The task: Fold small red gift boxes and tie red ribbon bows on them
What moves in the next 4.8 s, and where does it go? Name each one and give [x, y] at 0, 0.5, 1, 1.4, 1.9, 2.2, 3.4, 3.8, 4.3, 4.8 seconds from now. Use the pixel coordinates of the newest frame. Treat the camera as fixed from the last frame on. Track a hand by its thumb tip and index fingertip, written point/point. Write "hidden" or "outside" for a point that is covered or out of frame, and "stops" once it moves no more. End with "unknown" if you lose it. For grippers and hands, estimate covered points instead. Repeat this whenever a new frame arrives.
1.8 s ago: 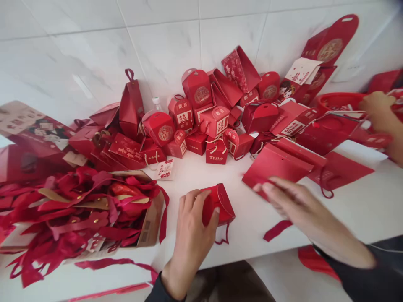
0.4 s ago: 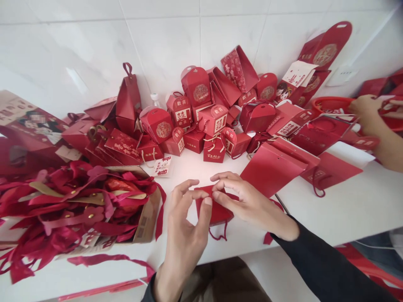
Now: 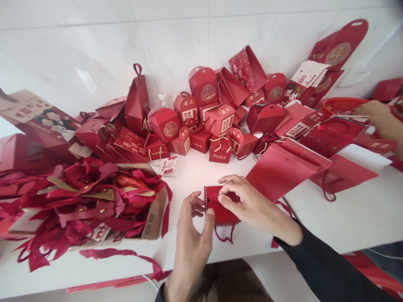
small red gift box with red cord handle: [222, 206] [220, 208] [221, 210] [222, 209] [222, 209] [224, 206] [226, 205] [229, 213] stops
red satin ribbon: [281, 214] [280, 213] [211, 192] [211, 192] [211, 191] [194, 196] [225, 186] [236, 193] [227, 180] [225, 193]
left hand: [207, 207]/[201, 194] [208, 207]/[203, 194] [208, 197]/[208, 197] [208, 195]/[209, 198] [209, 194]/[210, 198] [177, 190]/[177, 193] [211, 192]/[215, 193] [219, 184]/[226, 193] [229, 189]/[232, 208] [216, 198]/[228, 196]
right hand: [221, 196]/[221, 200] [216, 197]/[216, 201] [216, 196]/[213, 199] [216, 196]/[213, 197] [218, 194]/[213, 197] [226, 184]/[219, 185] [246, 188]/[239, 179] [247, 187]/[238, 182] [240, 187]/[232, 173] [232, 191]/[225, 195]

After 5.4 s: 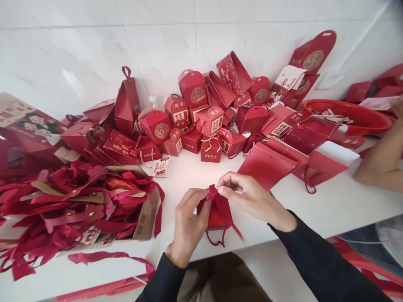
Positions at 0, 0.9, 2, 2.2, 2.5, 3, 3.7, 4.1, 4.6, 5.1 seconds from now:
red satin ribbon: [213, 194] [211, 201] [215, 202] [216, 202] [217, 202] [219, 195] [220, 198] [220, 195] [217, 195] [217, 198]
left hand: [209, 198]/[215, 196] [196, 207]/[197, 211] [191, 193]/[196, 194] [197, 197]/[198, 202] [204, 187]/[207, 195] [215, 188]/[219, 194] [219, 191]/[219, 205] [219, 192]/[221, 186] [215, 187]/[222, 197] [215, 199]/[217, 188]
right hand: [218, 187]/[218, 192] [237, 190]/[241, 201] [234, 195]/[232, 197] [235, 195]/[232, 197] [231, 194]/[228, 195] [226, 194]/[222, 193] [225, 190]/[219, 190] [223, 191]/[221, 193] [225, 199]/[223, 197] [223, 199]/[215, 185]

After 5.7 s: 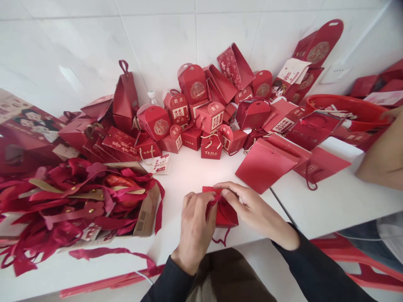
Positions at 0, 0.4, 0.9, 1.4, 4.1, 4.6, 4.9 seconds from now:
small red gift box with gold rope handle: [211, 148] [211, 148] [211, 148] [211, 148] [211, 148] [214, 150] [213, 175]
left hand: [211, 201]/[216, 200] [210, 203]/[215, 203] [206, 208]/[212, 208] [199, 216]/[206, 215] unknown
right hand: [221, 192]/[212, 192] [221, 195]/[218, 201] [224, 188]/[226, 196] [233, 185]/[233, 191] [230, 170]/[226, 167] [219, 157]/[218, 148] [231, 186]/[224, 176]

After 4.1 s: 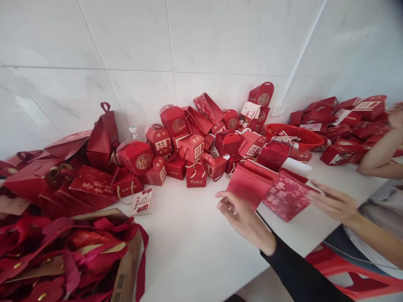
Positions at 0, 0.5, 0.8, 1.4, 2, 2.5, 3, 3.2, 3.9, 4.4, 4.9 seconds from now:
small red gift box with gold rope handle: [196, 175] [201, 180] [204, 208] [204, 216] stops
red satin ribbon: hidden hidden hidden hidden [3, 249] outside [143, 283] [183, 272] [240, 263] [251, 279] [241, 277]
right hand: [219, 200]/[215, 197] [207, 186]/[204, 177] [222, 218]/[214, 206] [224, 232]/[217, 220] [225, 233]/[217, 222] [224, 237]/[217, 222] [234, 258]/[219, 236] [257, 226]/[249, 230] unknown

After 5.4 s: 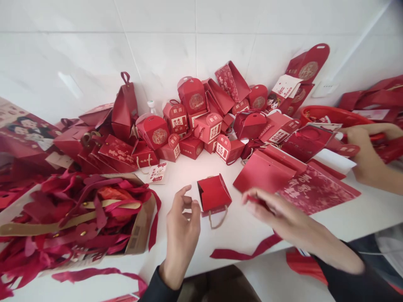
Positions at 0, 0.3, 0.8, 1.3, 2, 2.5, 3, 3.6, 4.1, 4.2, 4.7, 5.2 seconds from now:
small red gift box with gold rope handle: [213, 194] [216, 213] [219, 215] [220, 215] [218, 216] [213, 225] [211, 225] [210, 230] [211, 229] [211, 229] [217, 226] [221, 225]
red satin ribbon: [252, 253] [247, 254] [250, 255] [249, 255] [246, 256] [241, 256] [236, 258] [231, 260] [230, 260] [230, 260] [249, 248] [238, 222]
left hand: [195, 201]/[191, 188] [192, 216]/[193, 201] [209, 214]/[217, 207] [215, 210]/[222, 206] [215, 207]/[221, 208] [203, 206]/[206, 206] [194, 217]/[188, 207] [194, 218]/[192, 212] [196, 217]/[196, 224] [193, 215]/[193, 223] [172, 236]/[175, 237] [206, 210]/[210, 218]
right hand: [243, 210]/[240, 211] [225, 203]/[226, 209] [234, 204]/[241, 218] [232, 203]/[236, 216] [231, 200]/[228, 201] [213, 207]/[207, 205] [207, 208]/[208, 215] [200, 218]/[197, 224] [200, 219]/[200, 227] [199, 220]/[199, 223] [237, 212]/[233, 198] [240, 222]/[242, 225]

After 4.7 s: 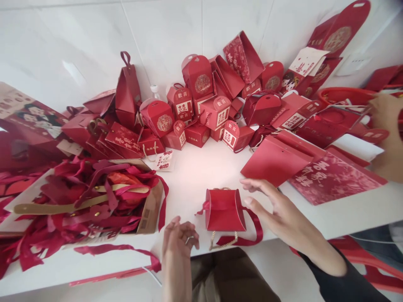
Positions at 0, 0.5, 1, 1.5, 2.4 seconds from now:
small red gift box with gold rope handle: [224, 211] [229, 209] [227, 208] [240, 208] [233, 215]
red satin ribbon: [257, 232] [246, 207] [247, 204] [240, 180] [220, 192]
left hand: [179, 218]/[183, 219] [214, 195]/[217, 202] [200, 202]/[201, 196] [247, 199]/[244, 205] [222, 195]/[237, 191]
right hand: [246, 198]/[241, 184] [248, 208]/[249, 210] [265, 211]/[262, 210] [255, 172]/[247, 185] [226, 189]/[217, 192]

